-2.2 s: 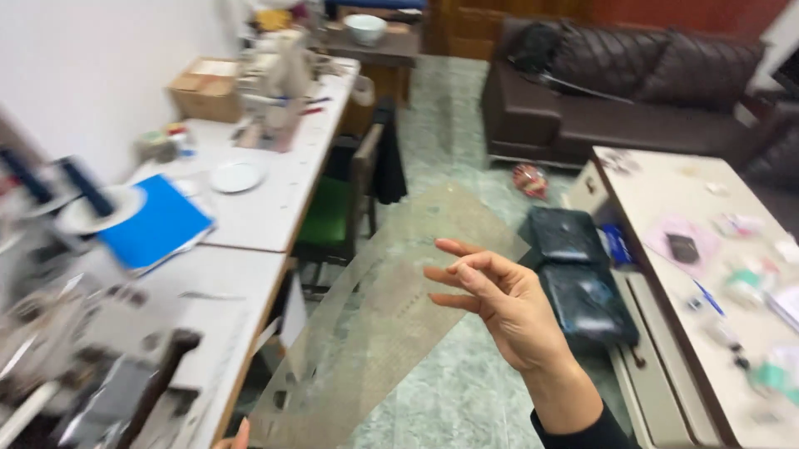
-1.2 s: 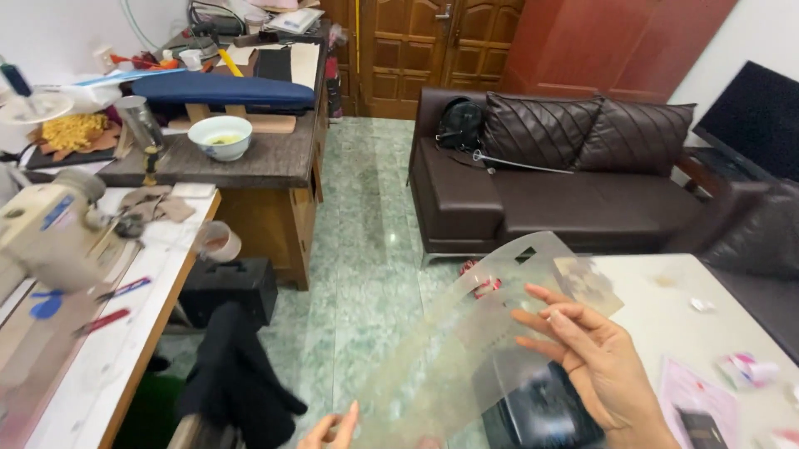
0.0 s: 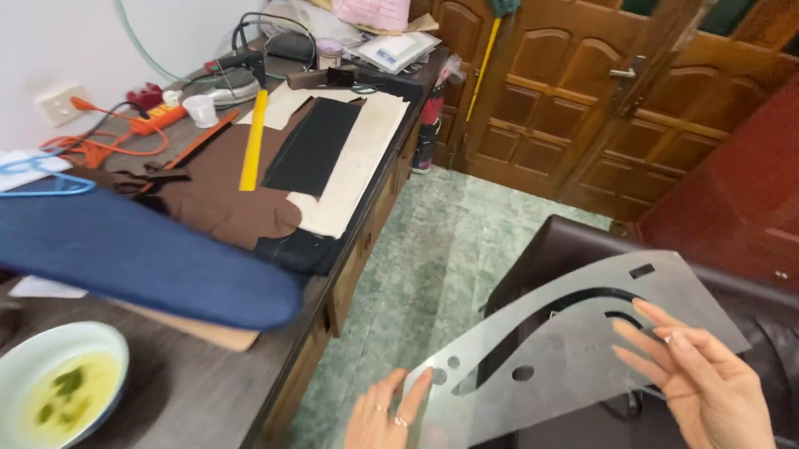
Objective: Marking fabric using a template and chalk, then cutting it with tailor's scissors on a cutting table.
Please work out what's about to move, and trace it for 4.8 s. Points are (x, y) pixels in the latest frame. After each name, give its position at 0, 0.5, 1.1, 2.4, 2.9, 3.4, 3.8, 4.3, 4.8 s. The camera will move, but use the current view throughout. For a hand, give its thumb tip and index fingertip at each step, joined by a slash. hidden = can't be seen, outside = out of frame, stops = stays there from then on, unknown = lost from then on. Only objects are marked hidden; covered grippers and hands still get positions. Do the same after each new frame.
translucent curved template: (537, 359) (469, 167) (376, 115) (313, 152) (322, 139) (282, 136) (318, 139) (328, 134) (329, 136)
small white tailor's chalk: (663, 334) (523, 125) (409, 73) hidden (364, 81) (360, 86) (360, 84) hidden hidden
left hand: (432, 412)/(424, 362) (447, 231)/(415, 198) (388, 171)/(354, 140) (339, 168)/(296, 148) (339, 157)/(307, 135) (315, 152)/(275, 137) (337, 154)/(302, 136) (346, 150)/(314, 130) (345, 151)/(315, 131)
right hand: (669, 334)/(649, 334) (528, 126)/(522, 126) (412, 71)/(407, 75) (360, 83)/(362, 88) (364, 79)/(364, 85) (361, 84)/(360, 89) stops

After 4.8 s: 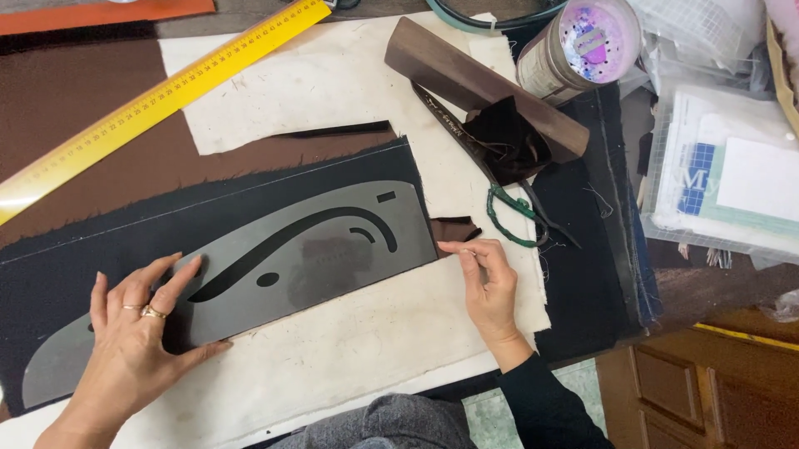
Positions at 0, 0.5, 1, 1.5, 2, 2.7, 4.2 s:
right hand: (466, 251)/(453, 247) (470, 250)/(456, 243) (473, 235)/(465, 232) (452, 233)/(449, 231) (424, 259)/(421, 255) (489, 232)/(483, 228) (444, 261)/(436, 250)

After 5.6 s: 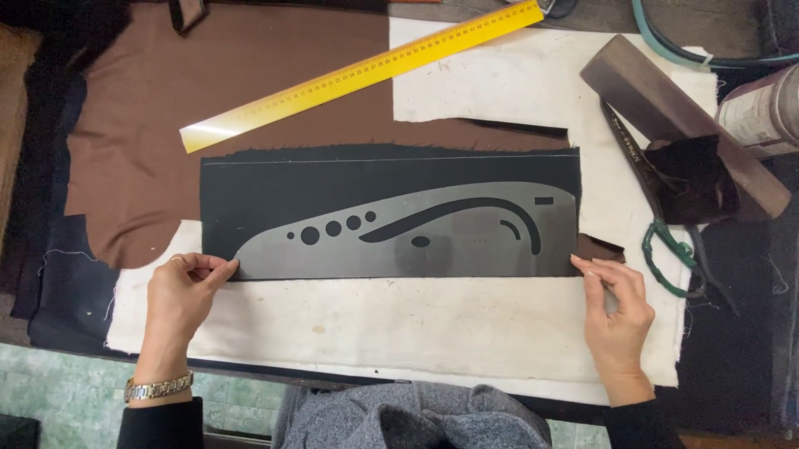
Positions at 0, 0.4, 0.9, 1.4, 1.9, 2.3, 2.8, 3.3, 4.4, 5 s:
left hand: (233, 263)/(227, 272) (235, 266)/(229, 274) (235, 269)/(229, 274) (231, 265)/(222, 274) (233, 266)/(225, 272) (235, 266)/(227, 275) (316, 248)/(315, 239) (544, 263)/(569, 237) (553, 275)/(567, 241) (484, 290)/(491, 199)
right hand: (590, 273)/(582, 267) (591, 273)/(584, 267) (595, 270)/(587, 264) (598, 272)/(591, 266) (596, 270)/(589, 267) (597, 271)/(589, 268) (597, 269)/(589, 260) (598, 264)/(592, 261) (607, 266)/(598, 260) (602, 265)/(591, 263)

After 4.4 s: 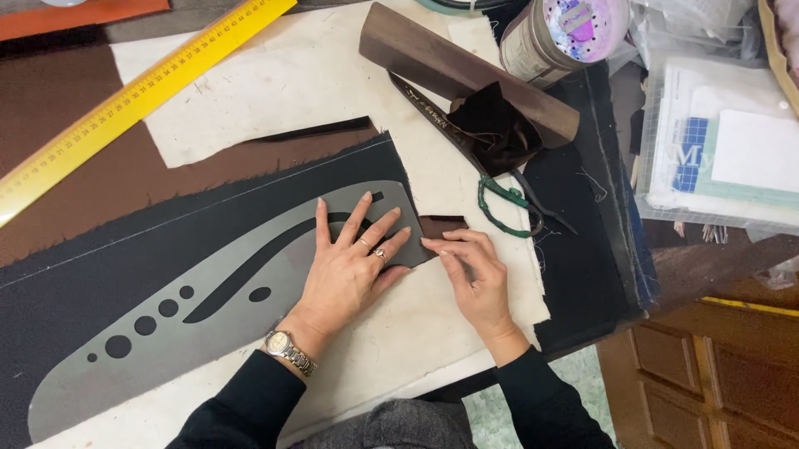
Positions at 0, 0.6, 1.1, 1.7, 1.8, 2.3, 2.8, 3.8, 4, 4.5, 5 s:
left hand: (408, 270)/(409, 231) (348, 313)/(314, 221) (349, 308)/(321, 223) (267, 306)/(228, 241) (172, 310)/(137, 276) (12, 426)/outside (45, 415)/(37, 431) (54, 413)/(43, 424) (48, 407)/(37, 421) (46, 405)/(37, 421) (46, 413)/(33, 429)

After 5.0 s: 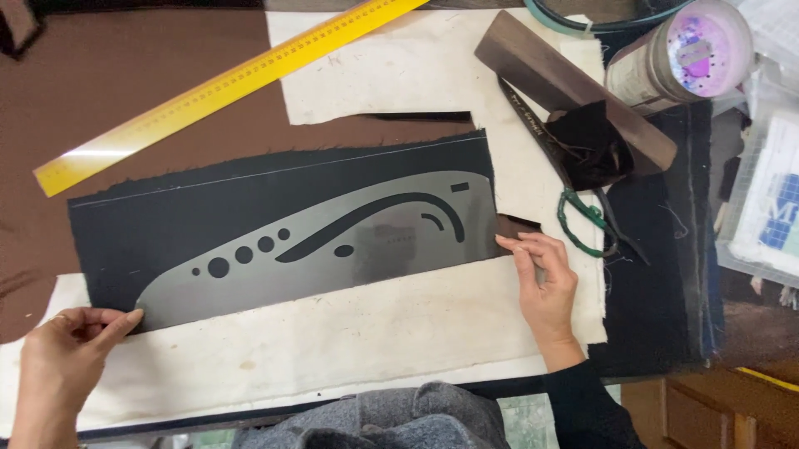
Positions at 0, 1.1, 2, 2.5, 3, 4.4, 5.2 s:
small white tailor's chalk: hidden (532, 237) (511, 208) (495, 186) (492, 183) (501, 223) (511, 263)
left hand: (137, 314)/(124, 325) (383, 248)/(389, 214) (469, 244)/(486, 225) (463, 247)/(492, 223) (460, 249)/(492, 224) (460, 257)/(496, 238) (456, 260)/(495, 237)
right hand: (519, 251)/(511, 244) (542, 240)/(536, 233) (514, 209)/(518, 200) (501, 190)/(499, 180) (497, 186)/(494, 176) (509, 220)/(503, 216) (518, 265)/(513, 258)

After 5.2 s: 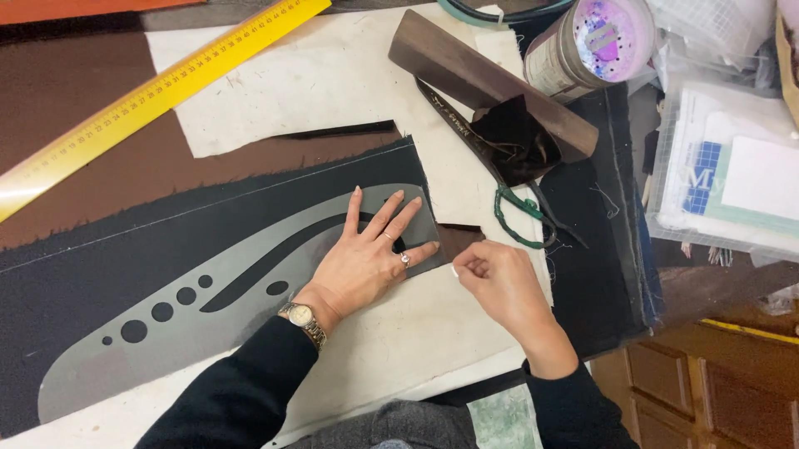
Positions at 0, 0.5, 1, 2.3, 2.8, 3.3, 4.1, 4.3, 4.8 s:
translucent curved template: (262, 283) (263, 288) (255, 299) outside hidden hidden hidden hidden hidden
small white tailor's chalk: (454, 269) (464, 246) (480, 216) (486, 217) (513, 222) (404, 358) (465, 368) stops
long yellow ruler: (152, 104) (152, 104) (152, 104) (142, 129) (132, 111) (319, 285) (445, 304) stops
left hand: (401, 273)/(436, 246) (246, 273)/(221, 243) (203, 303)/(184, 286) (55, 172)/(26, 147) (55, 160)/(49, 156) (300, 266)/(248, 248) (418, 230)/(413, 180) stops
right hand: (461, 271)/(456, 264) (471, 246)/(467, 239) (487, 212)/(481, 212) (490, 222)/(484, 208) (513, 225)/(508, 218) (409, 360)/(402, 347) (467, 372)/(464, 369) stops

